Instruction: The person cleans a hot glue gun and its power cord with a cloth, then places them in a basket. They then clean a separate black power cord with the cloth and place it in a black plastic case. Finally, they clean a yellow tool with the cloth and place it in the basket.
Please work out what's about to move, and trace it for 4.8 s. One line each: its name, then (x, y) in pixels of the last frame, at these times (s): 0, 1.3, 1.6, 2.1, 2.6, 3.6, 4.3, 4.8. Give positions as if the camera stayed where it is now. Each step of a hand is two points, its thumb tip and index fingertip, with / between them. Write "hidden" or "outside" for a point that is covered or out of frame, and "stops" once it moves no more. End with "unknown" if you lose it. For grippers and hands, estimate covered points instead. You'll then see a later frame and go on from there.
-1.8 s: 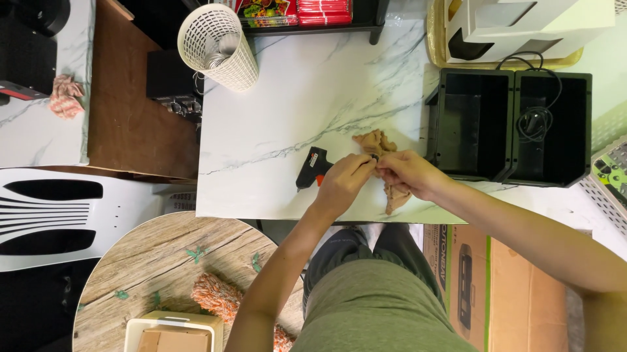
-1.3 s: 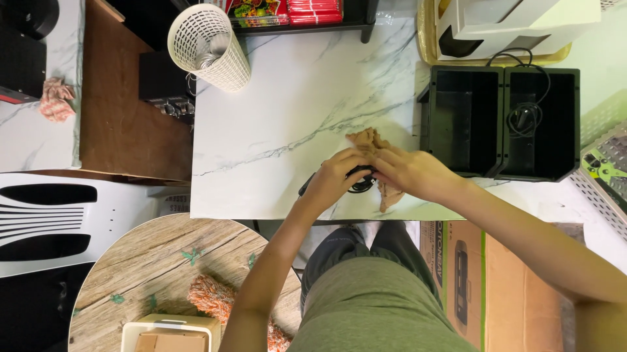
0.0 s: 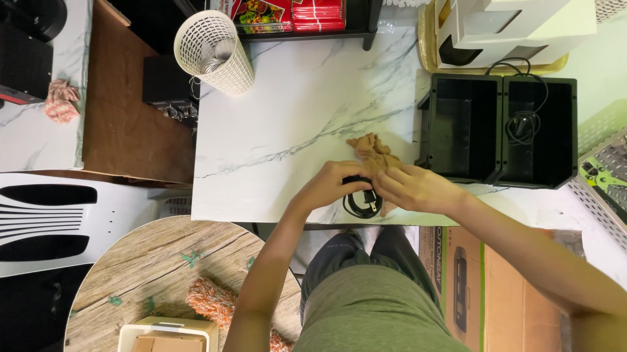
black hot glue gun with cord: (345, 186) (334, 152) (331, 157) (325, 169) (351, 163) outside outside outside
black and neon-yellow utility knife: (605, 197) (605, 197) (605, 197) (605, 197) (605, 197) outside (601, 213) (611, 231)
left hand: (367, 186)/(367, 177) (373, 185)/(370, 174) (368, 191)/(366, 183) (328, 187)/(304, 173) (366, 187)/(349, 166) outside outside outside
right hand: (391, 186)/(378, 179) (383, 172)/(388, 188) (381, 172)/(361, 199) (362, 188)/(352, 174) (393, 189)/(393, 163) outside outside outside

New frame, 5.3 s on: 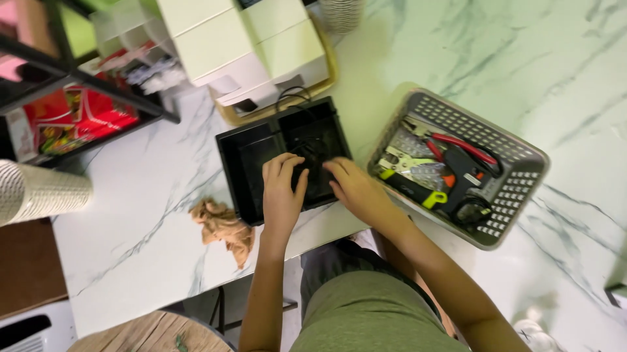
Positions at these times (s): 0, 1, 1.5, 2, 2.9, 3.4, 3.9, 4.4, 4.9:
tan cloth: (224, 228) (224, 228) (230, 222) (260, 212) (255, 222) (246, 231) (250, 221) (252, 187) (222, 219)
thin black cable: (306, 145) (225, 180) (162, 194) (167, 204) (181, 210) (175, 207) (185, 200) (184, 217) (216, 222)
left hand: (308, 172)/(302, 161) (227, 184)/(232, 174) (148, 220)/(147, 209) (181, 235)/(177, 228) (174, 258)/(168, 257) (179, 254)/(164, 240) (191, 247)/(183, 235) (161, 238)/(157, 229) (132, 224)/(142, 226)
right hand: (331, 185)/(327, 165) (231, 217)/(205, 191) (213, 251)/(198, 239) (228, 212)/(233, 208) (218, 215)/(210, 216) (220, 232)/(214, 234) (228, 215)/(222, 212) (232, 215)/(222, 193) (179, 241)/(172, 238)

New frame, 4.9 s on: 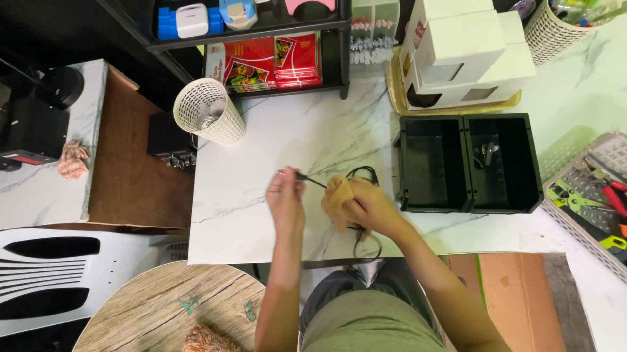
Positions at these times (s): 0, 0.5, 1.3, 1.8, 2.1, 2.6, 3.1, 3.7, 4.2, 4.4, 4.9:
tan cloth: (340, 201) (347, 199) (357, 209) (367, 189) (365, 191) (369, 180) (367, 176) (389, 163) (384, 166) (398, 157) (372, 171)
thin black cable: (361, 200) (365, 186) (357, 199) (351, 203) (346, 204) (330, 202) (336, 190) (355, 187) (345, 174) (328, 178) (340, 188)
left hand: (299, 171)/(304, 177) (319, 181)/(325, 168) (301, 170)/(297, 171) (358, 227)/(356, 201) (356, 214)/(349, 207) (302, 192)/(300, 197) (350, 211)/(325, 179) (325, 196)/(323, 188) (333, 189)/(329, 188) (315, 190)/(312, 183) (336, 177)/(342, 170)
right hand: (346, 203)/(341, 198) (356, 204)/(347, 201) (365, 210)/(355, 208) (368, 195)/(361, 193) (369, 195)/(361, 192) (389, 170)/(381, 165) (379, 169)/(373, 161) (395, 161)/(391, 152) (395, 160)/(388, 152) (412, 154)/(405, 145) (384, 168)/(370, 164)

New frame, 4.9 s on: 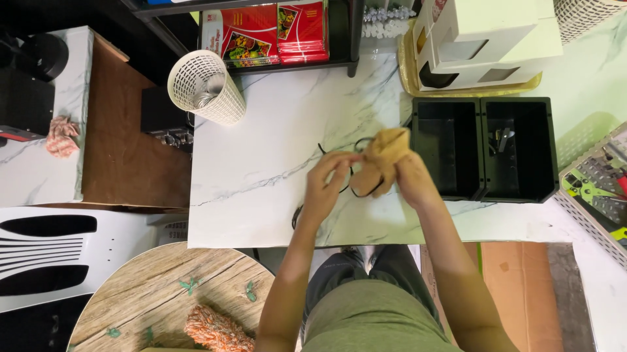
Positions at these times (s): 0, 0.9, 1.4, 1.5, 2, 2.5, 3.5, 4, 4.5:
tan cloth: (382, 156) (380, 176) (358, 186) (356, 189) (371, 166) (373, 152) (424, 129) (363, 165) (360, 193)
thin black cable: (348, 174) (348, 178) (337, 167) (340, 162) (343, 169) (337, 162) (345, 169) (346, 195) (325, 154)
left hand: (344, 162)/(351, 155) (317, 138)/(329, 130) (335, 148)/(336, 147) (324, 140)/(326, 141) (335, 156)/(335, 154) (360, 182)/(353, 169) (309, 192)/(307, 187) (342, 140)/(352, 148) (271, 115)/(282, 119)
right hand: (394, 154)/(379, 149) (391, 175)/(381, 175) (366, 181)/(356, 186) (364, 183)/(354, 189) (387, 167)/(379, 159) (396, 148)/(385, 141) (438, 124)/(433, 111) (366, 170)/(356, 171) (370, 188)/(358, 189)

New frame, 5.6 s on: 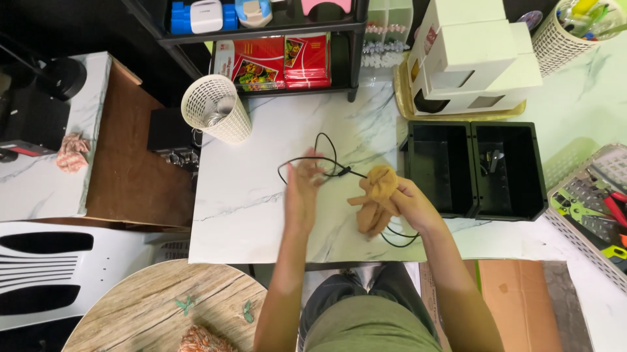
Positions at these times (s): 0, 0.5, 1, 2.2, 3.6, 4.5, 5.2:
tan cloth: (377, 198) (369, 203) (366, 197) (375, 208) (353, 213) (385, 195) (385, 195)
thin black cable: (341, 171) (335, 178) (331, 179) (314, 174) (305, 177) (308, 169) (318, 166)
left hand: (291, 163)/(314, 150) (292, 159)/(309, 147) (334, 183)/(349, 174) (321, 179)/(343, 190) (335, 180)/(356, 175) (329, 193)/(349, 231) (295, 234)/(303, 235)
right hand: (381, 186)/(366, 184) (376, 197)/(368, 203) (371, 201)/(363, 200) (384, 212)/(378, 214) (357, 228)/(347, 203) (339, 208)/(337, 208) (310, 210)/(300, 207)

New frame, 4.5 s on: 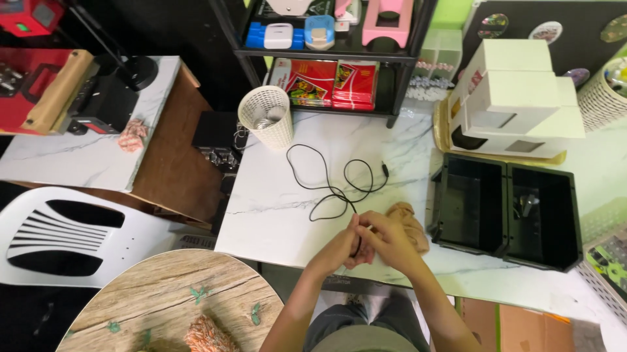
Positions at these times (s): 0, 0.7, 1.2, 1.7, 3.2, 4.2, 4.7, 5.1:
thin black cable: (335, 188) (346, 186) (347, 190) (351, 193) (339, 209) (352, 207) (328, 220) (338, 215)
left hand: (351, 214)/(364, 254) (313, 245)/(321, 248) (277, 216)/(279, 203) (338, 239)/(344, 243) (263, 220)/(272, 233) (319, 233)/(325, 247) (247, 209)/(266, 216) (302, 216)/(302, 214)
right hand: (358, 230)/(356, 230) (330, 227)/(321, 222) (308, 243)/(310, 238) (339, 237)/(343, 226) (317, 217)/(318, 220) (325, 210)/(322, 207) (324, 243)/(318, 239) (343, 240)/(337, 232)

